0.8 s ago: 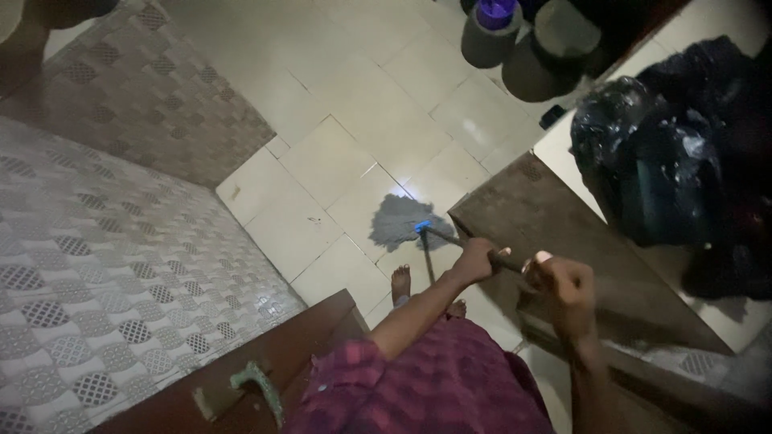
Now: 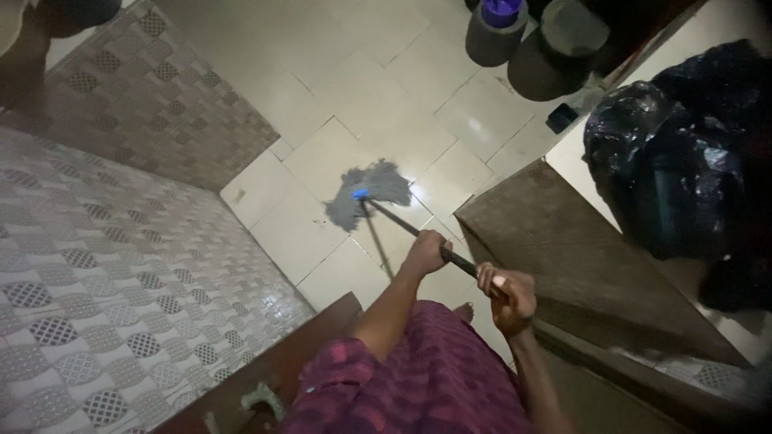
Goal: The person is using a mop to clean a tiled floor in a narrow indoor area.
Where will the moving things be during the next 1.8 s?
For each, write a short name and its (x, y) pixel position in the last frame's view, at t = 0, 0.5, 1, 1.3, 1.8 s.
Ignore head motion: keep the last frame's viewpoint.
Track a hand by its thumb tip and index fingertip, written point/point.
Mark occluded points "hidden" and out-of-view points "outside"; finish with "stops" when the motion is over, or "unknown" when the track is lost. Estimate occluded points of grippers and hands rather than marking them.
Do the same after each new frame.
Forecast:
grey string mop with dark handle: (364, 197) (303, 261) (367, 203) (418, 175) (396, 196)
left hand: (450, 244)/(440, 252) (398, 254)/(372, 248) (439, 225)/(415, 212) (465, 211)/(461, 195) (484, 228)/(483, 220)
right hand: (506, 274)/(502, 292) (436, 226)/(452, 244) (453, 231)/(453, 225) (472, 210)/(479, 231) (566, 199)/(555, 230)

